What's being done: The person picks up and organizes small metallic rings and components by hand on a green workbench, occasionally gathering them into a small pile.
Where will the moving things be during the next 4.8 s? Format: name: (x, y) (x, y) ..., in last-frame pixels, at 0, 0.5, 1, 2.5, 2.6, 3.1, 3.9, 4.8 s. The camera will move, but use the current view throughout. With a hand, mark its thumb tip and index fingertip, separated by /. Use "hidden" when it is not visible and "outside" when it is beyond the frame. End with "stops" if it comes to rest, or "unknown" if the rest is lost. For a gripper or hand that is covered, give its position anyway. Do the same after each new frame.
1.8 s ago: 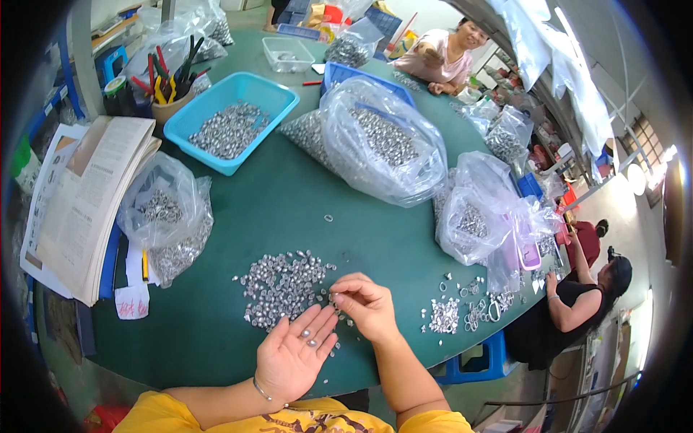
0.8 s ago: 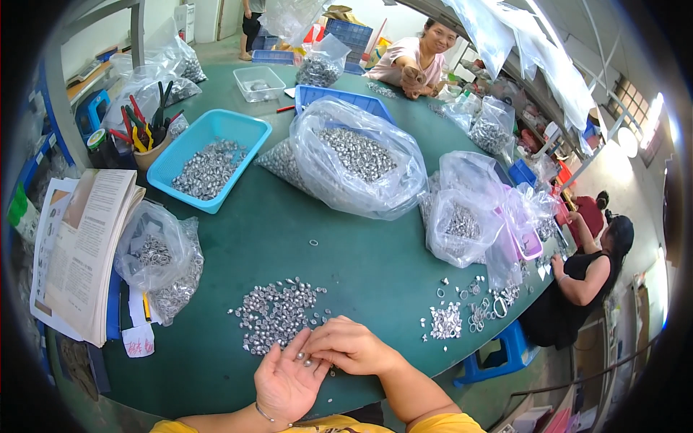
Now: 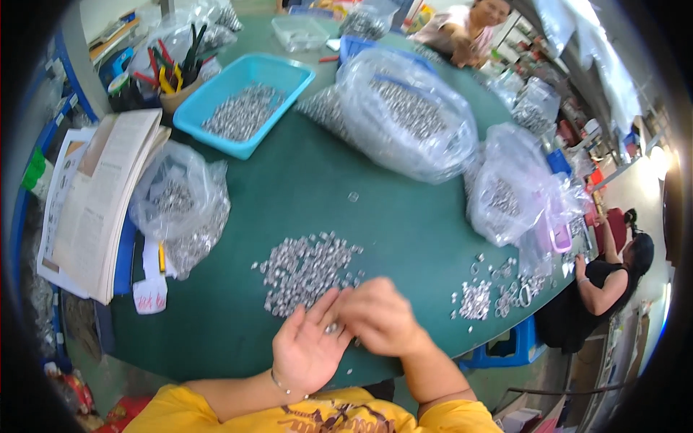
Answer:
bunch of silver oval caps: (330, 328) (334, 327) (330, 326) (365, 344) (349, 340) hidden hidden hidden
thin oval metal ring: (353, 197) (353, 197) (353, 197) (353, 197) (353, 197) (353, 197) (353, 197) (367, 220)
left hand: (297, 305)/(337, 289) (300, 303)/(338, 288) (301, 302)/(341, 287) (368, 337)/(386, 331) (337, 319)/(366, 314) (314, 311)/(357, 301) (309, 313)/(349, 318) (315, 317)/(347, 324)
right hand: (351, 318)/(345, 311) (350, 318)/(344, 309) (346, 333)/(340, 317) (302, 299)/(293, 295) (322, 292)/(313, 287) (357, 339)/(342, 326) (428, 127)/(430, 117) (370, 223)/(367, 216)

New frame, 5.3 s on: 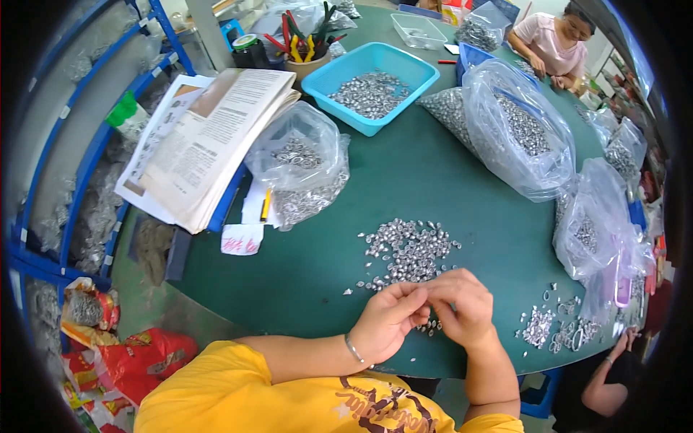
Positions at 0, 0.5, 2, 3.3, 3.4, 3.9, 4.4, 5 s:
left hand: (415, 293)/(423, 291) (284, 146)/(281, 138) (417, 267)/(416, 260) (396, 268)/(398, 265) (395, 268)/(397, 265) (399, 271)/(399, 267) (408, 310)/(413, 304) (411, 297)/(413, 294)
right hand: (434, 294)/(431, 291) (483, 242)/(484, 238) (433, 277)/(436, 264) (503, 275)/(505, 270) (502, 270)/(505, 267) (554, 325)/(556, 322) (458, 323)/(460, 310) (469, 317)/(469, 316)

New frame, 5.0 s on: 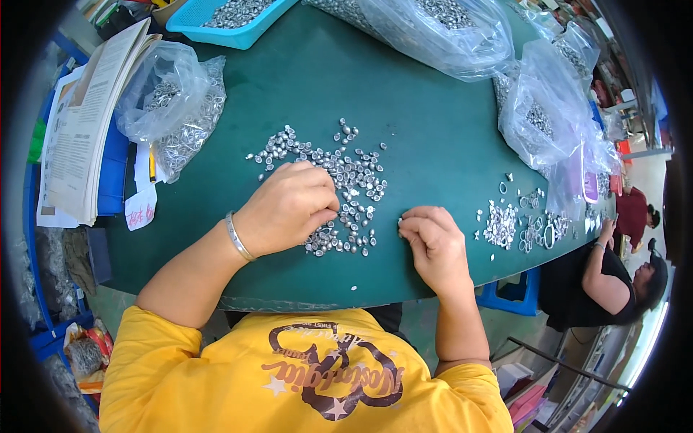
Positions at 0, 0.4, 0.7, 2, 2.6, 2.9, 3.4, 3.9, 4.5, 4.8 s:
left hand: (331, 214)/(330, 210) (329, 210)/(335, 202) (334, 228)/(346, 215) (279, 203)/(280, 200) (278, 206)/(275, 200) (256, 160)/(255, 157) (248, 144)/(249, 140) stops
right hand: (411, 225)/(411, 223) (402, 224)/(400, 218) (386, 216)/(381, 208) (359, 243)/(362, 239) (340, 233)/(340, 227) (327, 244)/(329, 240) (297, 235)/(291, 232) (381, 210)/(376, 208) (363, 208)/(356, 204) (293, 211)/(293, 202)

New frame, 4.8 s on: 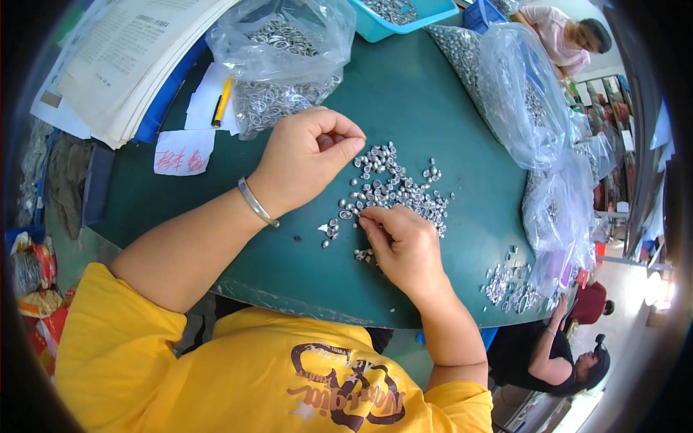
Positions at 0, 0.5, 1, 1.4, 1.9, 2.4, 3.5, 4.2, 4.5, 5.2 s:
left hand: (358, 143)/(358, 138) (360, 140)/(358, 137) (362, 140)/(360, 137) (358, 139)/(356, 136) (357, 139)/(356, 136) (367, 185)/(365, 174) (369, 199)/(370, 195) (370, 207)/(376, 203) (297, 35)/(304, 30) (321, 128)/(327, 123)
right hand: (365, 223)/(368, 215) (378, 226)/(372, 222) (407, 226)/(410, 226) (393, 214)/(389, 193) (361, 215)/(362, 206) (362, 218)/(363, 211) (389, 212)/(392, 204) (384, 217)/(387, 207) (448, 186)/(436, 187) (471, 233)/(456, 233)

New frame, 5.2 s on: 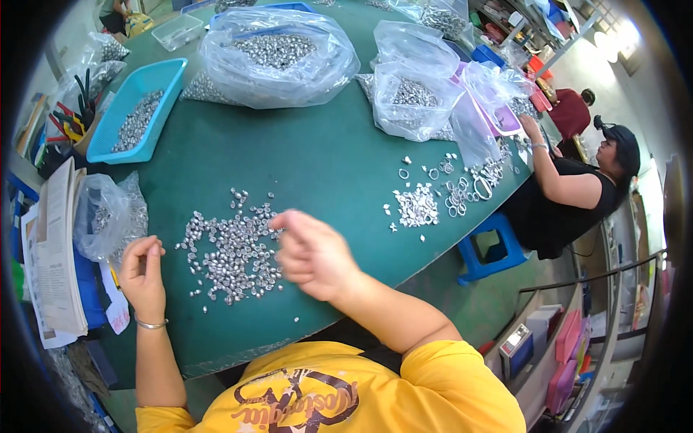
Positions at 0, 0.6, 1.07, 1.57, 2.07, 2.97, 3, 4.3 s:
bunch of silver oval caps: hidden hidden hidden (317, 272) (299, 324) (300, 322) (299, 321) (294, 323)
left hand: (153, 247)/(154, 240) (153, 246)/(153, 237) (161, 245)/(161, 235) (169, 253)/(172, 245) (290, 319)/(317, 317) (289, 311)/(317, 310) (288, 311)/(316, 310) (284, 307)/(314, 307)
right hand: (292, 213)/(277, 226) (438, 198)/(454, 173) (376, 228)/(377, 217) (323, 271)/(320, 265) (318, 310)/(314, 309) (314, 275)/(309, 267) (313, 270)/(307, 263) (299, 250)/(292, 247)

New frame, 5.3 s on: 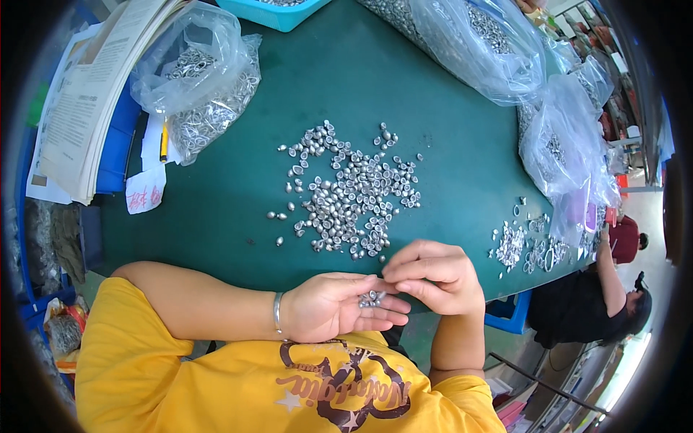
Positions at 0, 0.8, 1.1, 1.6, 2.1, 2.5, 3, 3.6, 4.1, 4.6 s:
tiny silver bead: hidden hidden hidden hidden hidden (425, 245) (412, 263) hidden hidden hidden
left hand: (374, 274)/(400, 292) (371, 276)/(399, 293) (373, 277)/(400, 293) (386, 276)/(410, 289) (386, 278)/(409, 289) (380, 302)/(401, 301) (376, 297)/(398, 298) stops
right hand: (401, 286)/(394, 277) (400, 253)/(402, 247) (385, 238)/(386, 227) (382, 200)/(377, 194) (261, 31)/(253, 19) (443, 238)/(442, 232) (413, 268)/(416, 263) (413, 244)/(411, 238) (426, 249)/(427, 242) (427, 248)/(424, 244)

